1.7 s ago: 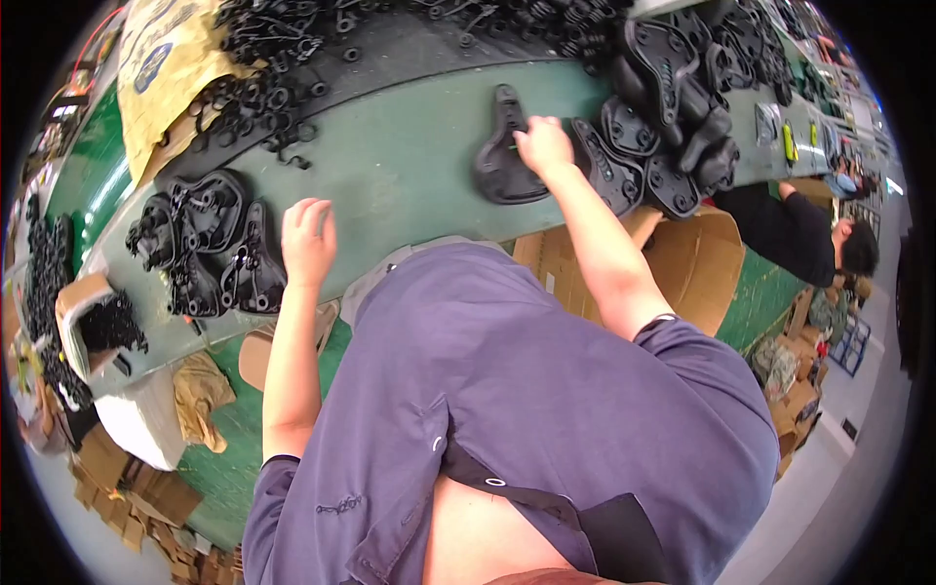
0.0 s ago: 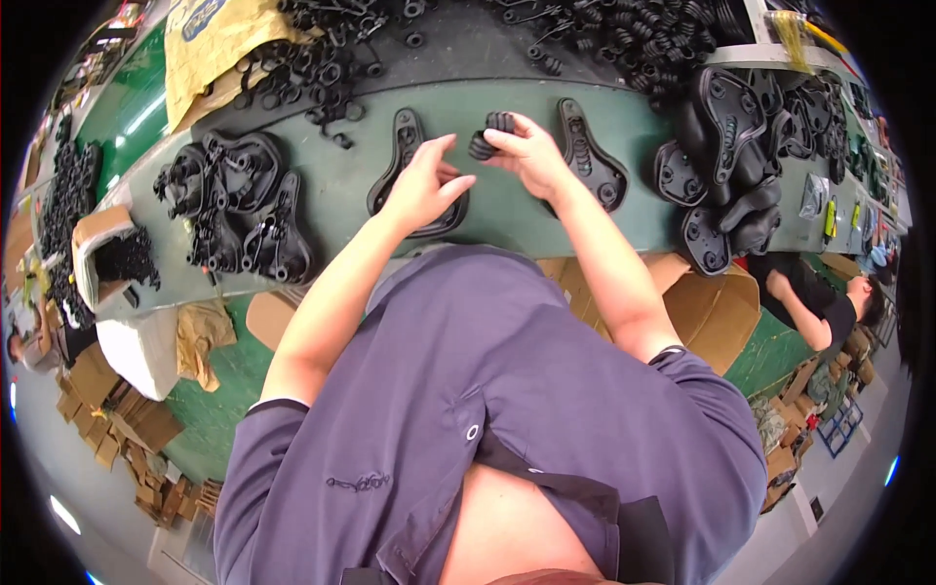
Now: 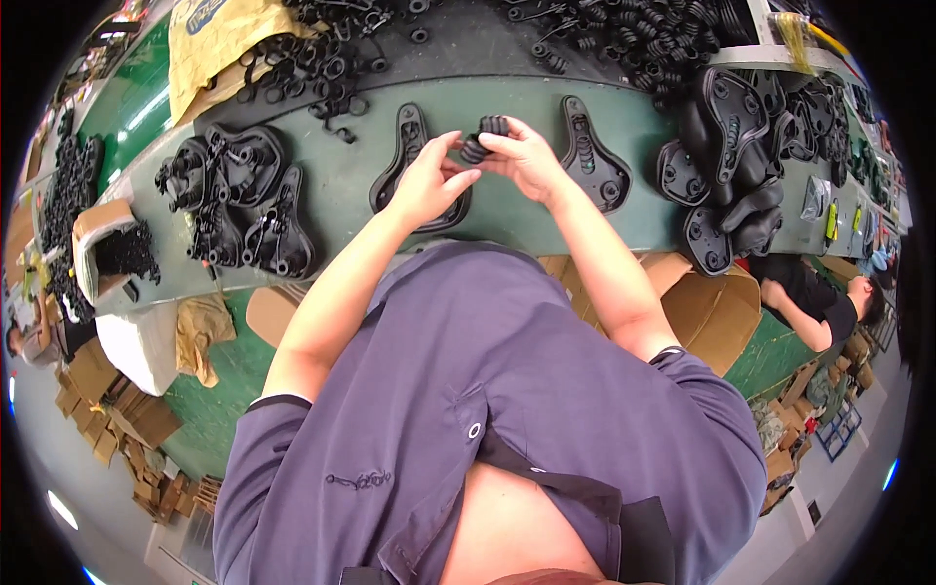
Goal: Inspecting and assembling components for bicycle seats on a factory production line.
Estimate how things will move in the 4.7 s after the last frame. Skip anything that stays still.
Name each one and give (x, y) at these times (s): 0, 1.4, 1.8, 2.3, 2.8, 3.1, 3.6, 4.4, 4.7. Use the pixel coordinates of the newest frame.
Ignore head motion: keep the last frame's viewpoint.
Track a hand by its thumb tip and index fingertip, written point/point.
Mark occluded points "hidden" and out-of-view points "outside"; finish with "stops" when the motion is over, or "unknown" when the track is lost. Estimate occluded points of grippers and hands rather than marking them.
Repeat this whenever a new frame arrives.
black coil spring: (472, 149) hidden hidden hidden (397, 212) stops
black coil spring: (494, 127) (583, 189) (605, 192) (611, 193) stops
black coil spring: hidden (529, 204) (529, 204) (529, 204) (514, 203) (577, 200) (567, 200) stops
black double-ring bracket: hidden hidden hidden hidden hidden (338, 131) (332, 139) (350, 161) (384, 196)
black saddle rail with clamp: hidden hidden hidden hidden hidden hidden hidden (510, 96) (486, 143)
left hand: (473, 175)/(460, 138) (437, 208)/(433, 179) (443, 223)/(443, 214) (443, 221)/(441, 210) (360, 150)/(348, 144) (341, 150)/(333, 156) (335, 136)/(335, 142) (354, 178)/(334, 172) (388, 211)/(376, 185)
right hand: (484, 136)/(480, 125) (571, 195)/(581, 172) (594, 196)/(606, 192) (600, 200)/(613, 192) (499, 210)/(504, 202) (565, 202)/(579, 202) (544, 129)/(556, 114) (505, 147)/(524, 134) (487, 161)/(501, 120)

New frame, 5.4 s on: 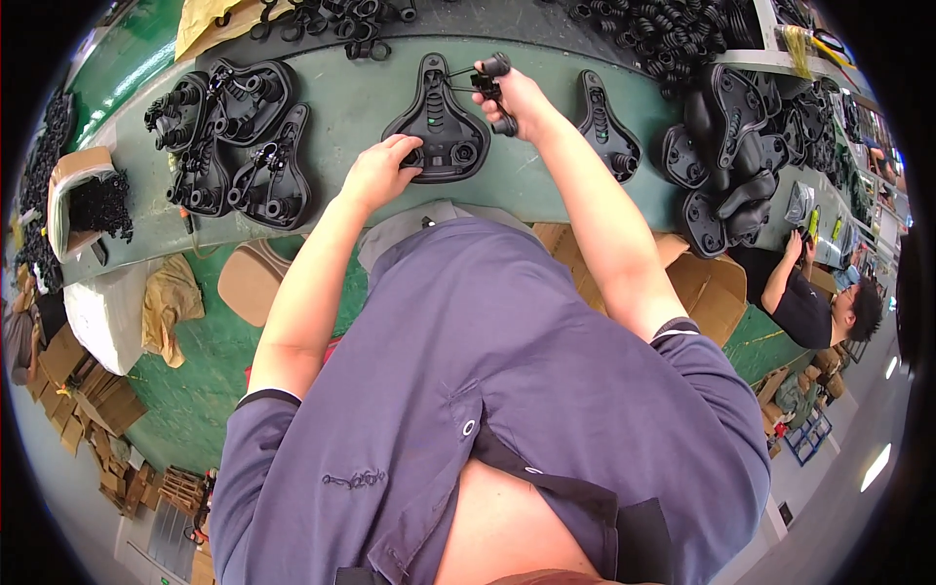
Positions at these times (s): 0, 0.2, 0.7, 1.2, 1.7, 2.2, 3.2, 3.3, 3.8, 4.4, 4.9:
black bicycle saddle: (437, 132) (437, 132) (433, 124) (443, 113) (377, 118) (188, 124) (187, 109) stops
black saddle rail with clamp: (488, 91) (473, 95) (432, 110) (444, 94) (377, 105) (178, 116) hidden hidden hidden hidden hidden
black double-ring bracket: hidden hidden hidden hidden hidden hidden hidden hidden (383, 69) (432, 151) (436, 140)
black saddle rail with clamp: hidden hidden hidden hidden hidden hidden hidden outside (426, 7) (530, 110) (450, 93)
left hand: (414, 172)/(417, 142) (416, 170)/(418, 141) (427, 121)/(402, 104) (433, 92)/(418, 89) (384, 155)/(392, 149) (199, 151)/(211, 141) (356, 73)/(330, 61) (365, 65)/(340, 53) (369, 79)/(372, 84) (431, 170)/(436, 140) (438, 164)/(437, 134)
right hand: (480, 65)/(474, 77) (445, 76)/(460, 93) (420, 121)/(456, 86) (432, 102)/(464, 72) (383, 112)/(405, 88) (415, 91)/(423, 75) (471, 78)/(496, 72) (449, 42)/(474, 25) (423, 6)/outside (515, 82)/(512, 91) (438, 103)/(460, 84)

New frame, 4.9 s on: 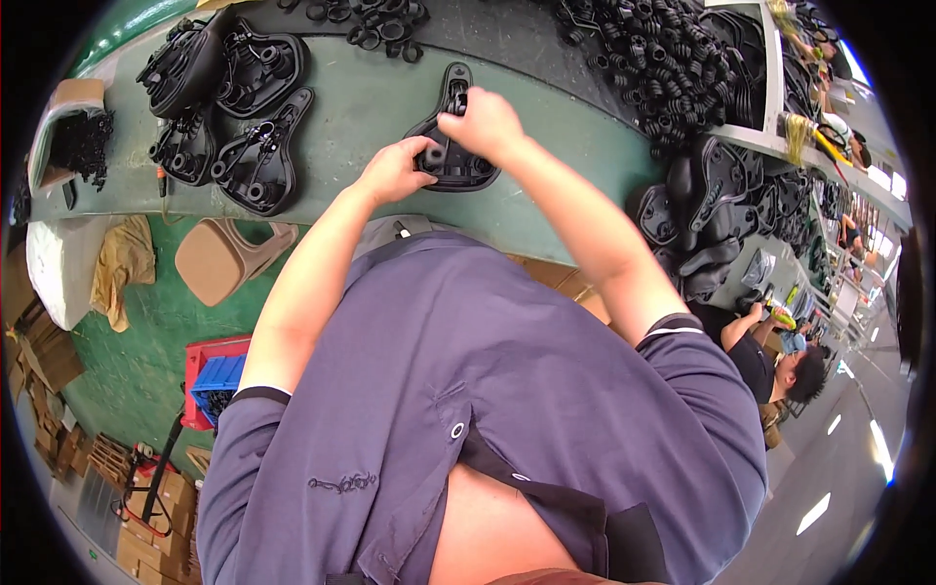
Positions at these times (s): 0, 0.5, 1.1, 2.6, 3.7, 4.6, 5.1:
black bicycle saddle: (453, 146) (451, 135) (443, 155) (220, 123) (232, 86) stops
black saddle rail with clamp: (456, 114) (455, 112) (449, 126) (221, 102) hidden hidden hidden
black bicycle saddle: (654, 214) (654, 214) (654, 214) (654, 214) (654, 214) (645, 215) (616, 196)
black bicycle saddle: (715, 178) (715, 178) (715, 178) (715, 178) (715, 178) (715, 178) (693, 166)
black bicycle saddle: hidden hidden hidden hidden (703, 281) (703, 281) (680, 277)
left hand: (427, 181)/(433, 152) (459, 130)/(433, 116) (430, 121)/(422, 124) (205, 164)/(208, 162) (448, 167)/(446, 151) (640, 190)/(629, 164) (597, 160)/(622, 153)
right hand: (443, 121)/(468, 107) (436, 137)/(473, 99) (469, 133)/(470, 135) (255, 153)/(273, 142) (625, 262)/(630, 264) (691, 290)/(689, 295) (662, 260)/(662, 251)

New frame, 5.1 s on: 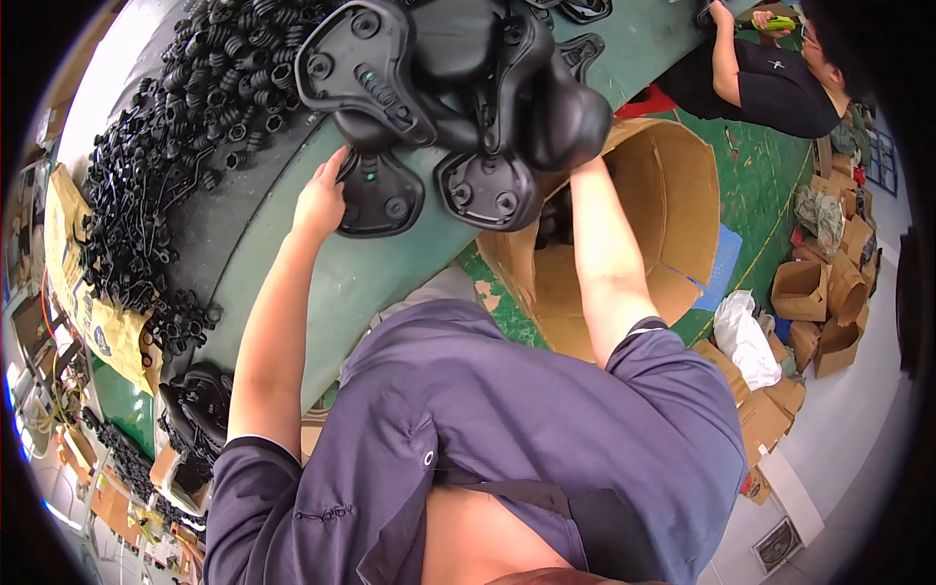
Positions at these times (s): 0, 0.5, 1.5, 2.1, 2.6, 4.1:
black bicycle saddle: (377, 190) (306, 311) (299, 346) stops
black bicycle saddle: (360, 70) (259, 199) (245, 203) stops
black bicycle saddle: (373, 132) (293, 253) (255, 283) stops
black bicycle saddle: (453, 35) (326, 70) (343, 94) stops
black bicycle saddle: (515, 70) (373, 139) (353, 114) (290, 198) (348, 276) (385, 289)
black bicycle saddle: (487, 186) (391, 264) (407, 232) stops
black bicycle saddle: (563, 114) (450, 194) (449, 185) (491, 104) (516, 108) (516, 108)
black bicycle saddle: (575, 61) (425, 152) (426, 160) stops
left hand: (335, 191)/(339, 152) (273, 299)/(258, 278) (338, 166)/(320, 148) (272, 226)/(271, 211) (339, 264)/(335, 236) (367, 285)/(367, 278)
right hand: (538, 113)/(535, 97) (456, 189)/(450, 171) (463, 200)/(443, 210) (478, 90)/(500, 60) (401, 173)/(383, 137) (425, 187)/(403, 148)

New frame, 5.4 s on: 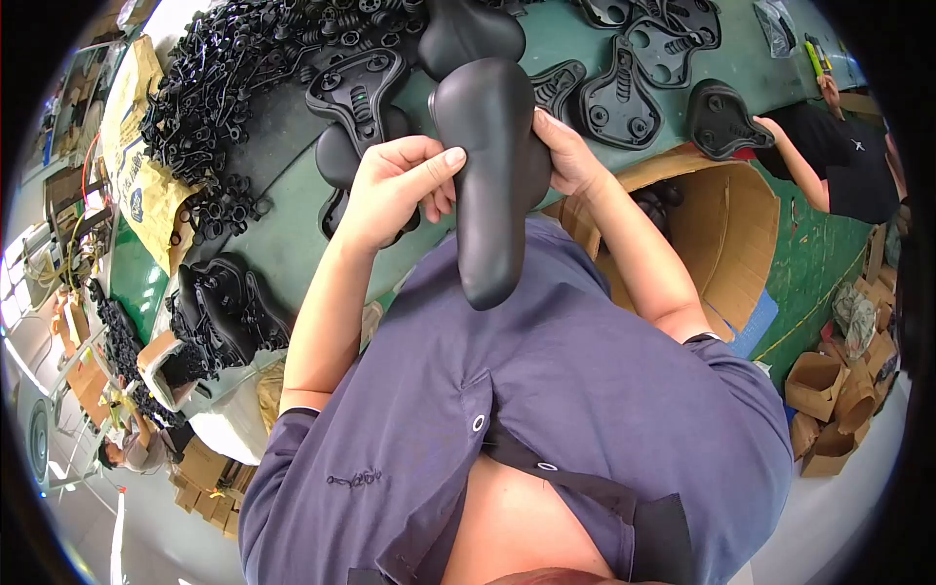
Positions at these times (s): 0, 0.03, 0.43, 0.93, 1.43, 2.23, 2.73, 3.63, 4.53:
black bicycle saddle: (357, 91) (357, 91) (357, 91) (357, 91) (357, 91) (357, 91) (357, 91) (357, 91) (334, 113)
black bicycle saddle: (341, 154) (341, 154) (341, 154) (341, 154) (341, 154) (341, 154) (341, 154) (341, 154) (244, 249)
black bicycle saddle: (490, 161) (490, 161) (481, 142) (509, 112) (612, 40) (715, 68) (730, 66) hidden hidden
black bicycle saddle: (494, 168) (494, 168) (494, 168) (494, 168) (494, 168) (494, 168) (494, 168) (470, 169) (441, 156)
black bicycle saddle: (550, 91) (550, 91) (550, 91) (550, 91) (550, 91) (550, 91) (550, 91) (513, 98) (522, 103)
left hand: (459, 154)/(451, 176) (458, 153)/(451, 176) (461, 164)/(452, 160) (453, 141)/(454, 64) (507, 45)/(522, 0) (414, 209)/(411, 192) (418, 206)/(414, 190) (413, 234)/(408, 200) (228, 246)/(213, 226)
right hand: (531, 110)/(494, 103) (530, 111)/(491, 107) (529, 104)/(515, 86) (580, 82)/(523, 88) (610, 77)/(648, 73) (720, 80)/(721, 91) (748, 89)/(729, 89) (491, 109)/(493, 87) (391, 108)/(355, 83)

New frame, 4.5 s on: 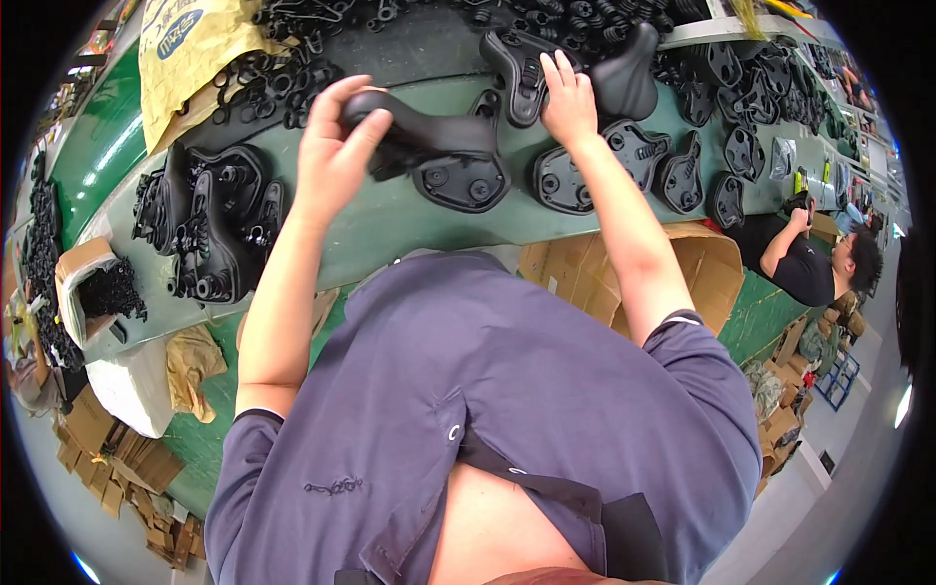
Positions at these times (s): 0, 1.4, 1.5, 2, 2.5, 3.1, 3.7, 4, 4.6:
black bicycle saddle: (214, 246) (214, 246) (214, 246) (214, 246) (214, 246) (214, 246) (214, 246) (214, 246) (200, 265)
black bicycle saddle: (519, 70) (512, 190) (512, 190) (512, 190) (512, 190) (512, 190) (512, 190) hidden hidden
black bicycle saddle: (414, 132) (376, 218) (372, 216) (390, 198) (388, 186) (373, 194) stops
black coil spring: hidden (499, 87) (496, 83) (470, 97) (439, 116) (402, 205) hidden hidden hidden
left hand: (384, 116)/(368, 82) (378, 173)/(371, 150) (354, 189)/(338, 174) (369, 182)/(356, 186) (387, 170)/(379, 133) (366, 230)/(362, 207) (331, 258)/(325, 256) (310, 275)/(317, 270) (289, 284)/(285, 272)
right hand: (547, 97)/(542, 60) (506, 108)/(512, 89) (488, 109)/(490, 87) (524, 41)/(546, 39) (430, 121)/(432, 114) (406, 214)/(397, 206) (372, 214)/(369, 185) (286, 203)/(283, 169) (201, 216)/(237, 160)

